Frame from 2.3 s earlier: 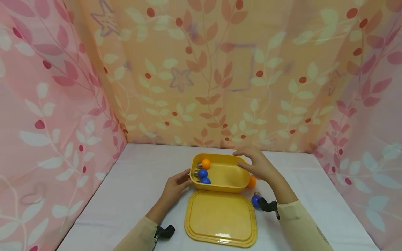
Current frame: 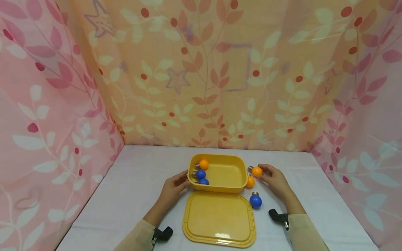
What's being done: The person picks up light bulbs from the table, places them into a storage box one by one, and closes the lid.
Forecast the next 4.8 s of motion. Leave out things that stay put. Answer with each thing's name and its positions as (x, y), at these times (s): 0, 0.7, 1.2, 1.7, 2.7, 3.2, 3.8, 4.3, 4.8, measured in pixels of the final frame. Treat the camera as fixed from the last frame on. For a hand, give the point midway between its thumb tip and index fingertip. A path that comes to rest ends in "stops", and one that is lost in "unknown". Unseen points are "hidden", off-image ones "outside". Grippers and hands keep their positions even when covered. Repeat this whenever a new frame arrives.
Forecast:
orange light bulb: (256, 172) (257, 170) (259, 165) (258, 160) (231, 142) (218, 150) (212, 161) (211, 168) (211, 169)
right hand: (258, 172) (258, 170) (261, 165) (260, 159) (232, 142) (218, 149) (211, 160) (210, 167) (210, 169)

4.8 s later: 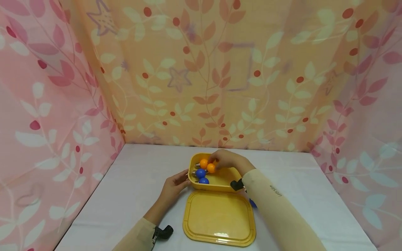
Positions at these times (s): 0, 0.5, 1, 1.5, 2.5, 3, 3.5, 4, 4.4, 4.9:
orange light bulb: (250, 182) (250, 182) (250, 182) (250, 182) (250, 182) (250, 182) (252, 181) (253, 180) (254, 177) (259, 172)
right hand: (210, 168) (211, 165) (215, 160) (230, 165) (252, 174) (255, 175) (249, 181) (248, 181) (252, 178) (257, 173)

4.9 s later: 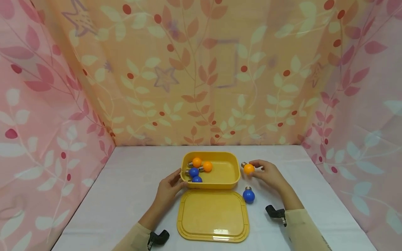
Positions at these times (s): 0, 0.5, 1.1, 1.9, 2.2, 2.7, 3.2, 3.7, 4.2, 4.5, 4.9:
orange light bulb: (249, 169) (249, 161) (241, 151) (221, 155) (216, 158) (213, 164) (211, 168) (209, 173) (208, 176) (210, 180) (210, 180)
right hand: (249, 169) (249, 161) (241, 152) (220, 155) (216, 158) (213, 163) (211, 168) (209, 172) (207, 176) (206, 173) (210, 167)

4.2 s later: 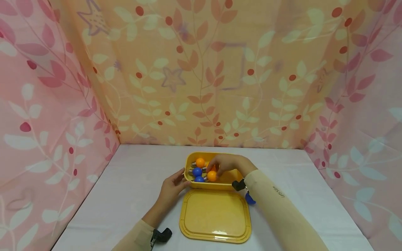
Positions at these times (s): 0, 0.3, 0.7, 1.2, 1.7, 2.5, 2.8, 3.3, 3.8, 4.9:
right hand: (211, 176) (210, 173) (214, 167) (221, 167) (229, 171) (245, 181) (250, 183) (254, 188) (253, 193) (258, 194)

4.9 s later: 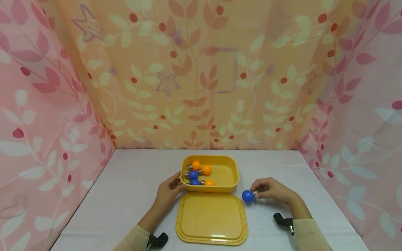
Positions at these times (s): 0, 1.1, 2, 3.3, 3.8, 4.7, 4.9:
blue light bulb: (249, 196) (240, 179) (221, 165) (204, 173) (204, 175) (208, 175) (208, 175)
right hand: (253, 195) (246, 179) (225, 164) (206, 170) (206, 173) (209, 170) (209, 170)

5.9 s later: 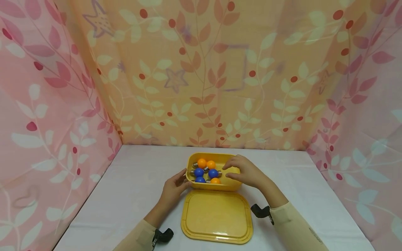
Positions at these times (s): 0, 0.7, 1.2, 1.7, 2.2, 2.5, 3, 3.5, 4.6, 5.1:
yellow plastic lid: (217, 216) (217, 216) (217, 216) (217, 216) (217, 216) (217, 216) (217, 216) (217, 215) (219, 206) (220, 202)
left hand: (188, 176) (188, 176) (187, 181) (188, 197) (185, 207) (185, 208) (186, 208) (184, 206) (183, 197) (184, 197)
right hand: (224, 175) (236, 188) (244, 199) (248, 206) (249, 214) (248, 214) (248, 214) (250, 212) (253, 203) (254, 200)

